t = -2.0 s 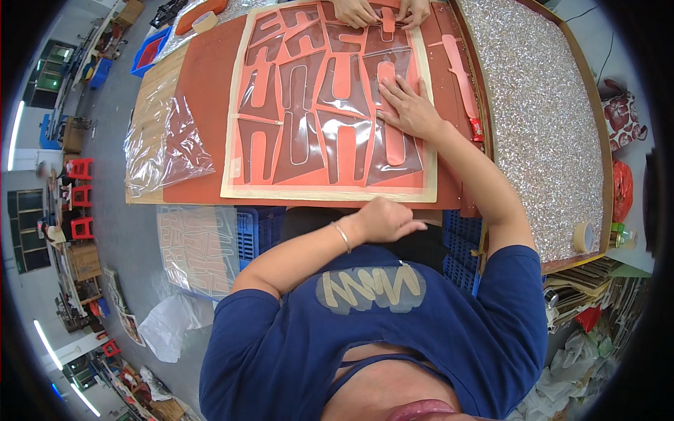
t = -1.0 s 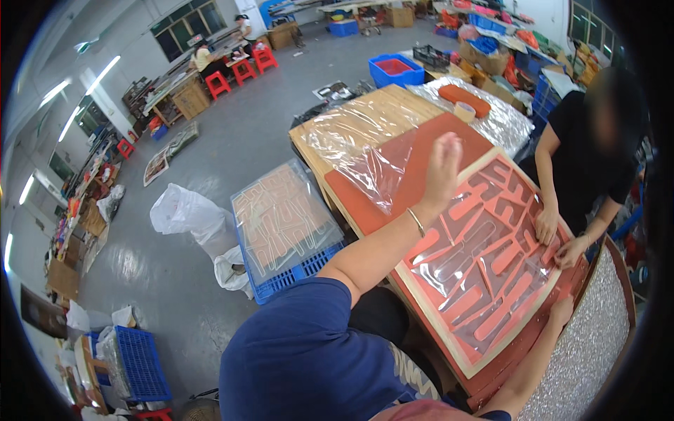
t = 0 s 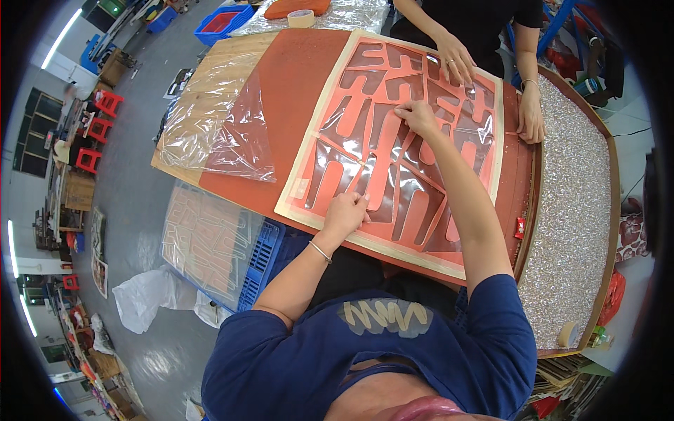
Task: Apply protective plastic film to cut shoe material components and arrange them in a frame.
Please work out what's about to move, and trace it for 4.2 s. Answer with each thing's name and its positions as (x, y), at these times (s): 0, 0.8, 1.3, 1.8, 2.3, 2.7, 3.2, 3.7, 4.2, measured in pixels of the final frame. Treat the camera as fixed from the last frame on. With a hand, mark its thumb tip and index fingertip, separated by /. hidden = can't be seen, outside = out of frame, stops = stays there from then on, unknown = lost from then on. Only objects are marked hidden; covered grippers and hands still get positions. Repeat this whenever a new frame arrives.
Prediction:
long pink strip: (383, 158) (381, 159) (379, 160) (360, 177) (355, 195) stops
left hand: (368, 195)/(365, 212) (366, 194)/(364, 210) (368, 195)/(360, 209) (377, 201)/(370, 195) (395, 222)/(381, 209) (364, 195)/(353, 183) (321, 184)/(299, 166) (317, 183)/(301, 168) (306, 192)/(295, 176)
right hand: (396, 110)/(398, 112) (394, 111)/(396, 112) (395, 113)/(400, 112) (388, 125)/(395, 110) (361, 148)/(380, 117) (395, 161)/(409, 132) (445, 208)/(456, 177) (447, 241)/(463, 205) (492, 260)/(506, 237)

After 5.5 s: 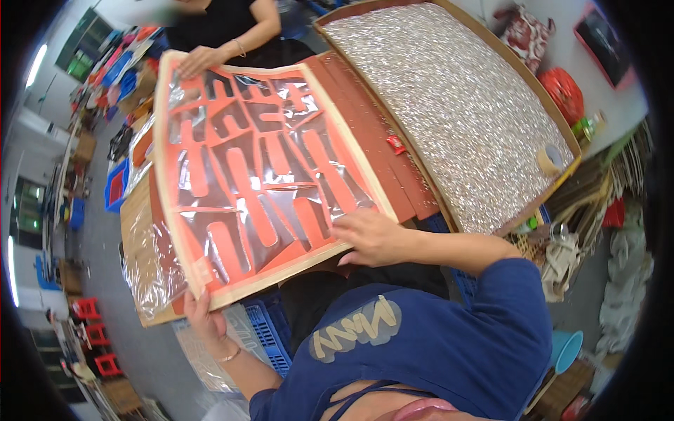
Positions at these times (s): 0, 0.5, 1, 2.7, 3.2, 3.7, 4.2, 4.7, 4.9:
tape-edged plastic film sheet with pink pieces: (263, 174) (373, 97) (432, 67) (446, 85) (442, 84) (439, 89) (439, 87) stops
roll of masking tape: (551, 159) (551, 159) (551, 159) (504, 72) (480, 102) (492, 78) (480, 66) (462, 49) (449, 50)
left hand: (205, 292)/(200, 276) (301, 198)/(293, 192) (486, 73)/(473, 70) (446, 156)/(440, 138) (446, 156)/(441, 137) (449, 157)/(443, 138) stops
right hand: (348, 259)/(334, 235) (414, 239)/(423, 174) (514, 99)/(513, 92) (483, 78)/(487, 71) (468, 112)/(466, 101) (472, 91)/(473, 77) (465, 75)/(465, 65) (446, 62)/(450, 51) (439, 59)/(438, 43)

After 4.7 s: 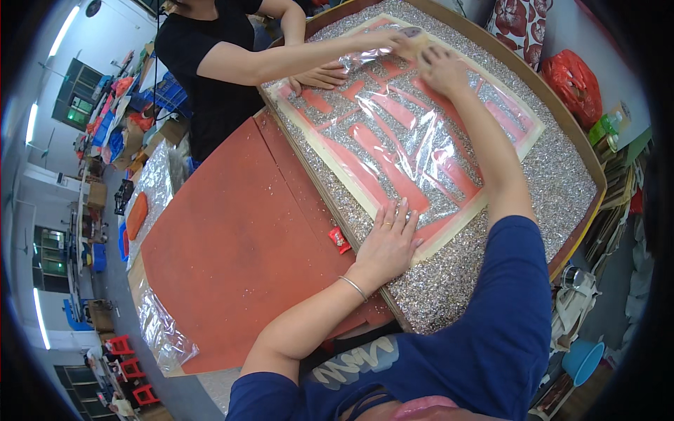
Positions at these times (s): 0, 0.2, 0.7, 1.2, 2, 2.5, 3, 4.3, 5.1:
tape-edged plastic film sheet with pink pieces: (405, 126) (404, 122) (404, 127) (405, 128) (400, 103) (394, 82) (397, 86) (394, 91) (397, 94)
roll of masking tape: (433, 60) (411, 71) (377, 96) (334, 110) stops
left hand: (418, 239)/(413, 211) (420, 239)/(414, 211) (422, 237)/(416, 209) (423, 234)/(415, 206) (435, 216)/(426, 185) (431, 209)/(417, 194) (431, 210)/(417, 194) (433, 218)/(420, 195) (432, 217)/(419, 196)
right hand: (419, 76)/(423, 59) (406, 77)/(401, 55) (372, 112)/(363, 89) (340, 128)/(325, 98) (340, 106)/(319, 91) (336, 101)/(321, 85) stops

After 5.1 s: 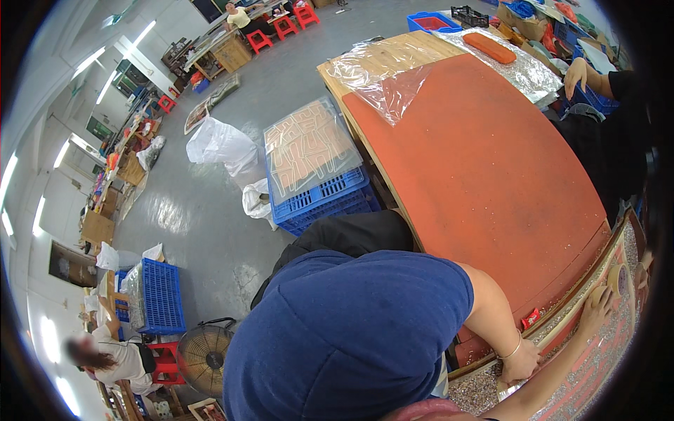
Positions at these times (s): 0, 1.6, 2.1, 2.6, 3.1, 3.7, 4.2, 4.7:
tape-edged plastic film sheet with pink pieces: (595, 363) (587, 368) (587, 367) (589, 357) (593, 355) (577, 365) (582, 357) (588, 361)
left hand: (505, 385)/(521, 373) (508, 386)/(521, 373) (507, 385)/(518, 373) (508, 386)/(519, 373) (508, 385)/(518, 373) (515, 376)/(527, 372) (562, 165)/(552, 160) (547, 349)/(562, 330)

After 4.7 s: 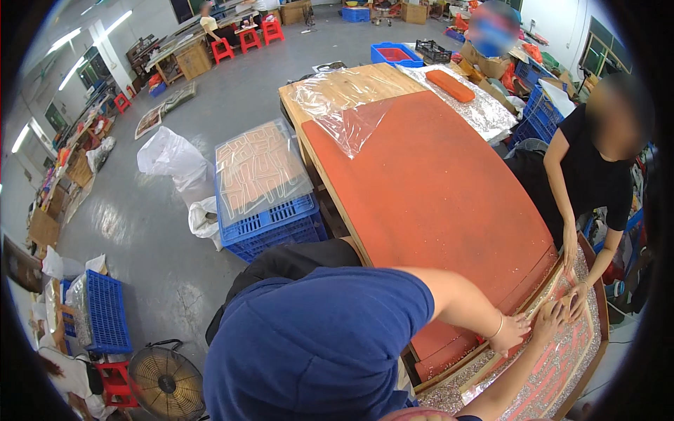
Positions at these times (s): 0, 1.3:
tape-edged plastic film sheet with pink pieces: (548, 363) (534, 363)
roll of masking tape: (550, 314) (521, 362)
right hand: (547, 309)/(562, 301) (507, 367)/(530, 352)

